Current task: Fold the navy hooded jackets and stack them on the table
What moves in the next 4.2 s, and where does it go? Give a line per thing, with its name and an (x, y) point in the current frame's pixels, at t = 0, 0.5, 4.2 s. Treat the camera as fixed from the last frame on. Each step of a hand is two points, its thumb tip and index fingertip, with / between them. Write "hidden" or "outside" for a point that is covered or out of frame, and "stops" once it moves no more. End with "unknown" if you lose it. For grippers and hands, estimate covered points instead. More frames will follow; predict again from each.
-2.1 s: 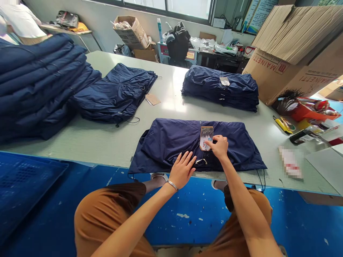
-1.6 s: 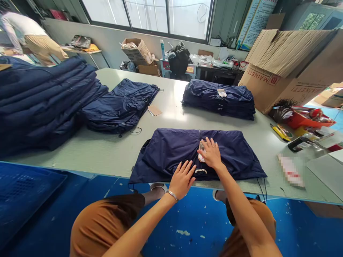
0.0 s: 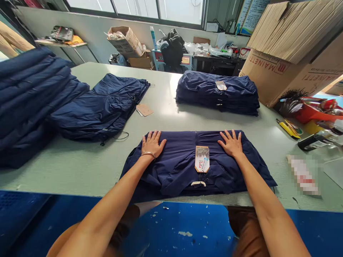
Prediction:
left hand: (165, 140)/(161, 132) (163, 142)/(158, 134) (144, 162)/(143, 164)
right hand: (218, 141)/(220, 132) (226, 140)/(228, 132) (248, 159)/(245, 156)

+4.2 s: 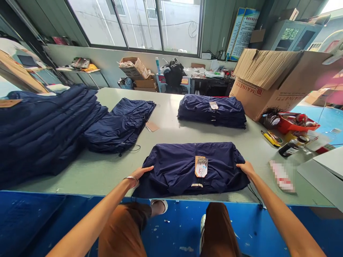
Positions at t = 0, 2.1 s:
navy hooded jacket: (193, 168) (208, 104)
left hand: (155, 168)/(153, 169) (178, 103)/(172, 103)
right hand: (237, 164)/(236, 162) (239, 113)/(240, 111)

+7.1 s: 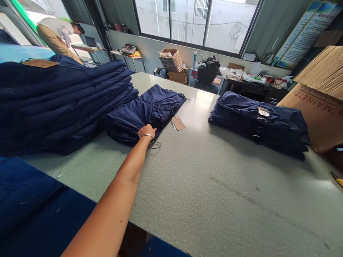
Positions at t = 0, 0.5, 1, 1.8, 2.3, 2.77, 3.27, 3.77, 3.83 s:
navy hooded jacket: (146, 112) (144, 114) (143, 131) (245, 217) (246, 250) (239, 223) outside (238, 211) (236, 209)
left hand: (157, 129)/(152, 129) (141, 135)/(140, 135) (166, 168)/(168, 170) outside outside/(164, 251) (164, 206)/(168, 199) outside/(144, 252) (192, 142)/(190, 137) (191, 154)/(189, 147)

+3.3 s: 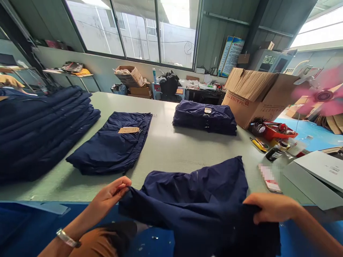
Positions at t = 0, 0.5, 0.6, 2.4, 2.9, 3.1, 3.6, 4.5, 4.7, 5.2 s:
navy hooded jacket: (196, 203) (188, 169) (188, 169) (198, 176) (192, 179) (191, 178) (192, 173) (188, 176) (189, 175) (178, 176)
left hand: (129, 188)/(129, 189) (154, 138)/(152, 137) (155, 147)/(153, 144) (160, 169)/(158, 159) (152, 190)/(152, 179) (160, 178)/(161, 172) (171, 174)/(170, 165) (150, 152)/(146, 147) (162, 157)/(161, 150) (148, 155)/(147, 149)
right hand: (260, 224)/(245, 219) (221, 131)/(222, 126) (222, 144)/(221, 139) unknown

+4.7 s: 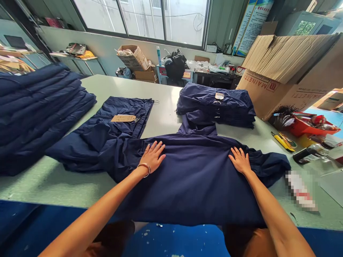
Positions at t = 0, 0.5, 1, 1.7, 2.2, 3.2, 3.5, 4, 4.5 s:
navy hooded jacket: (193, 175) (180, 175) (186, 176) (187, 176) (188, 178) (189, 177) (189, 177) (185, 172) (184, 180)
left hand: (160, 152)/(160, 143) (145, 148)/(144, 141) (151, 150)/(153, 141) (165, 180)/(167, 167) (173, 163)/(175, 162) (182, 146)/(179, 138) (191, 161)/(192, 152) (204, 198)/(208, 191) (199, 202)/(204, 198)
right hand: (230, 155)/(231, 148) (213, 147)/(215, 141) (239, 150)/(241, 145) (231, 169)/(230, 161) (220, 159)/(221, 157) (224, 163)/(225, 156) (260, 174)/(260, 168) (277, 171)/(274, 171) (288, 162)/(284, 164)

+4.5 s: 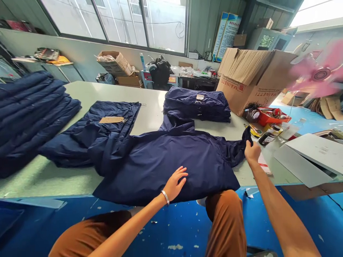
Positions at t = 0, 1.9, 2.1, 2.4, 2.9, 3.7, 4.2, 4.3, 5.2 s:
left hand: (185, 178)/(189, 176) (144, 156)/(139, 158) (139, 153)/(136, 155) (137, 156)/(135, 158) (133, 156)/(131, 158) (144, 158)/(144, 151) (162, 161)/(159, 153) (158, 160)/(154, 152) (158, 160)/(151, 152)

